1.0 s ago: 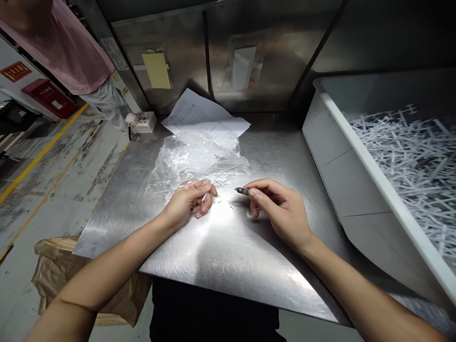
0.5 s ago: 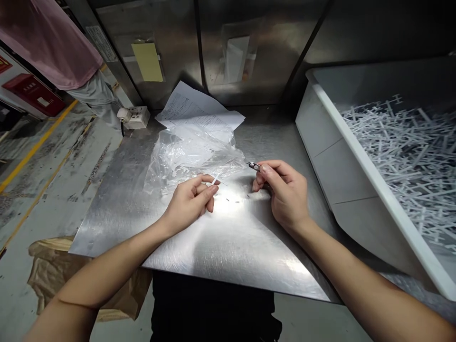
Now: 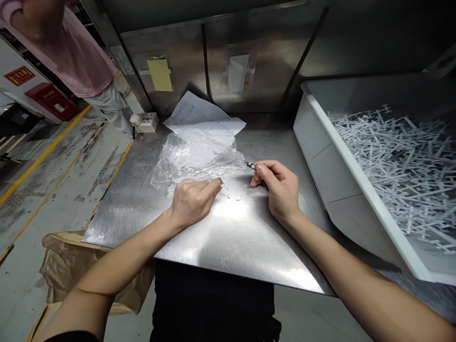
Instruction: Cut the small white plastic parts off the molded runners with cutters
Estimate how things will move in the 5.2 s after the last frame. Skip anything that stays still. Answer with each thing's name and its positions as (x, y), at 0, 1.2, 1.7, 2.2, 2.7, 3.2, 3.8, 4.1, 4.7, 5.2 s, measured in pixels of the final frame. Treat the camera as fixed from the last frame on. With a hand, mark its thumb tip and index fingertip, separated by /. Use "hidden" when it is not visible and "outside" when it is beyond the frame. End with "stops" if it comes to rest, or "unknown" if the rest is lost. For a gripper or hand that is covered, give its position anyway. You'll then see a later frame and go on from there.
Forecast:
small metal cutters: (252, 165) (183, 184) (133, 238) (133, 292) (283, 325) (220, 217) (222, 192) (221, 191) (184, 176) (153, 184)
clear plastic bag: (198, 159) (198, 159) (198, 159) (198, 159) (198, 159) (198, 159) (198, 159) (195, 147) (199, 140) (195, 146)
handful of small white parts: (234, 198) hidden hidden (174, 301) (183, 183) hidden hidden hidden hidden hidden
left hand: (217, 188)/(219, 186) (131, 259)/(137, 254) (170, 241)/(179, 244) (176, 275)/(188, 280) (177, 167)/(181, 155) (164, 191)/(179, 182) (161, 183)/(158, 184) (153, 151)/(154, 162) (157, 122)/(155, 131) (113, 166)/(130, 165)
right hand: (256, 164)/(253, 168) (184, 183)/(189, 183) (131, 236)/(142, 232) (135, 288)/(138, 285) (322, 327)/(283, 282) (229, 213)/(224, 212) (225, 190)/(226, 189) (225, 191)/(226, 190) (183, 174)/(189, 175) (152, 182)/(159, 182)

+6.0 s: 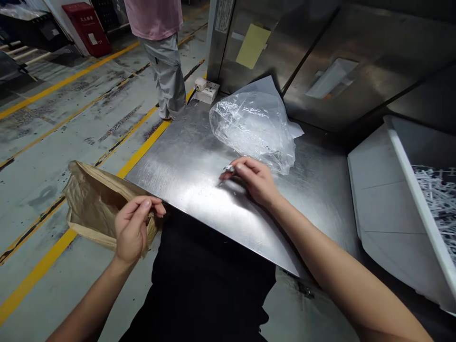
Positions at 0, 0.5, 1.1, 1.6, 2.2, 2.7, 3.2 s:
small metal cutters: (229, 169) (197, 183) (274, 192) (321, 167) (327, 164) (322, 163) (318, 162)
clear plastic bag: (253, 130) (253, 130) (253, 130) (253, 130) (252, 127) (252, 122) (267, 111)
handful of small white parts: hidden hidden (186, 243) (237, 123) hidden hidden hidden
left hand: (150, 200)/(158, 202) (203, 219)/(210, 221) (197, 221)/(205, 227) (261, 100)/(266, 99) (273, 116)/(275, 112) (274, 135)/(266, 135) (262, 98)/(247, 99)
right hand: (235, 165)/(230, 171) (202, 179)/(201, 185) (287, 190)/(274, 193) (324, 165)/(318, 167) (324, 166)/(320, 159) (284, 160)/(295, 149) (333, 126)/(330, 125)

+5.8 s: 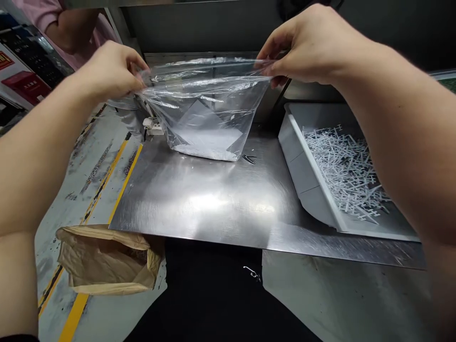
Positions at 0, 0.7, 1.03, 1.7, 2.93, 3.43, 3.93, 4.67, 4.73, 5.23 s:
clear plastic bag: (205, 109) (198, 84) (197, 108) (196, 121) (194, 128) (190, 136) stops
handful of small white parts: hidden (185, 154) (185, 154) (185, 154) (185, 154) (196, 161) (207, 169) (197, 173) (197, 173) (189, 176)
right hand: (259, 73)/(255, 70) (263, 31)/(266, 9) (242, 78)/(247, 67) (253, 142)/(252, 141) (236, 179)/(236, 165) (208, 179)/(207, 165) (210, 171)/(205, 166) (203, 153)/(200, 157) (207, 151)/(203, 155) (182, 161)/(181, 170)

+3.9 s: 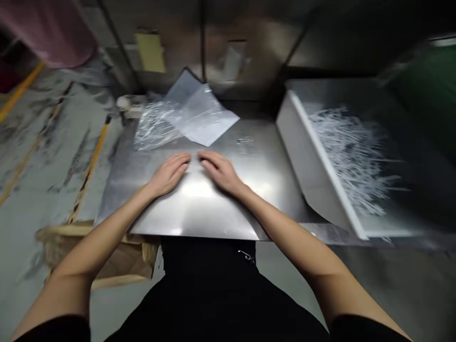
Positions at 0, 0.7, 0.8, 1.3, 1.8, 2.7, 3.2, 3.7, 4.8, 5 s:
clear plastic bag: (178, 119) (178, 119) (178, 119) (178, 119) (178, 119) (178, 119) (163, 132) (152, 145) (186, 136) (196, 126)
handful of small white parts: (195, 161) (184, 166) (184, 166) (175, 170) hidden hidden hidden hidden hidden hidden
left hand: (186, 168)/(192, 162) (175, 169)/(178, 160) (179, 171)/(182, 162) (152, 226)/(166, 223) (173, 235)/(185, 238) (141, 233)/(132, 261) (208, 174)/(190, 202) (153, 182)/(147, 205) (171, 113)/(169, 116) (178, 123)/(175, 123)
right hand: (199, 164)/(192, 158) (189, 143)/(185, 147) (194, 140)/(190, 144) (163, 154)/(165, 163) (132, 214)/(148, 222) (213, 91)/(213, 70) (201, 111)/(197, 112) (169, 169)/(164, 157) (199, 110)/(211, 116) (247, 82)/(252, 95)

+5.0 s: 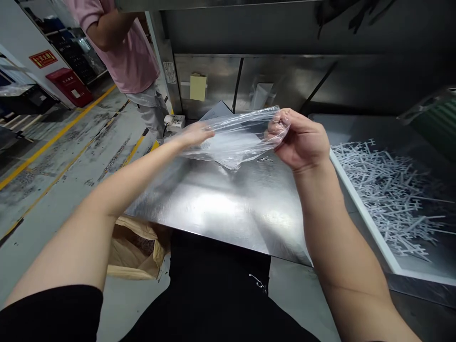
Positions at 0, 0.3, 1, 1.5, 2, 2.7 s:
clear plastic bag: (232, 138) (246, 130) (214, 154) (216, 153) (206, 168) (209, 170)
left hand: (215, 136)/(212, 135) (224, 133)/(227, 134) (207, 131)/(200, 132) (184, 138)/(186, 141) (190, 146)/(187, 158) (208, 189)/(207, 190)
right hand: (280, 109)/(282, 118) (281, 101)/(284, 111) (252, 157)/(250, 159) (246, 144)/(250, 144) (232, 161)/(232, 170) (212, 184)/(206, 178)

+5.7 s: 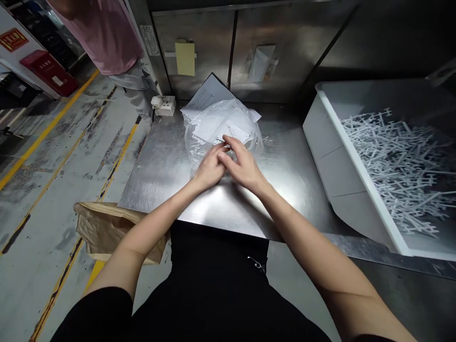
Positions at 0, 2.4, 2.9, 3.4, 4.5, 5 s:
small metal cutters: (268, 140) hidden hidden (267, 131) (241, 168) (240, 167)
white molded runner with parts: hidden hidden hidden (239, 182) (228, 169) (232, 174)
right hand: (220, 149)/(220, 131) (265, 121)/(264, 118) (270, 123)/(265, 121) (268, 133)/(270, 132) (244, 168)/(240, 164) (243, 168)/(240, 163)

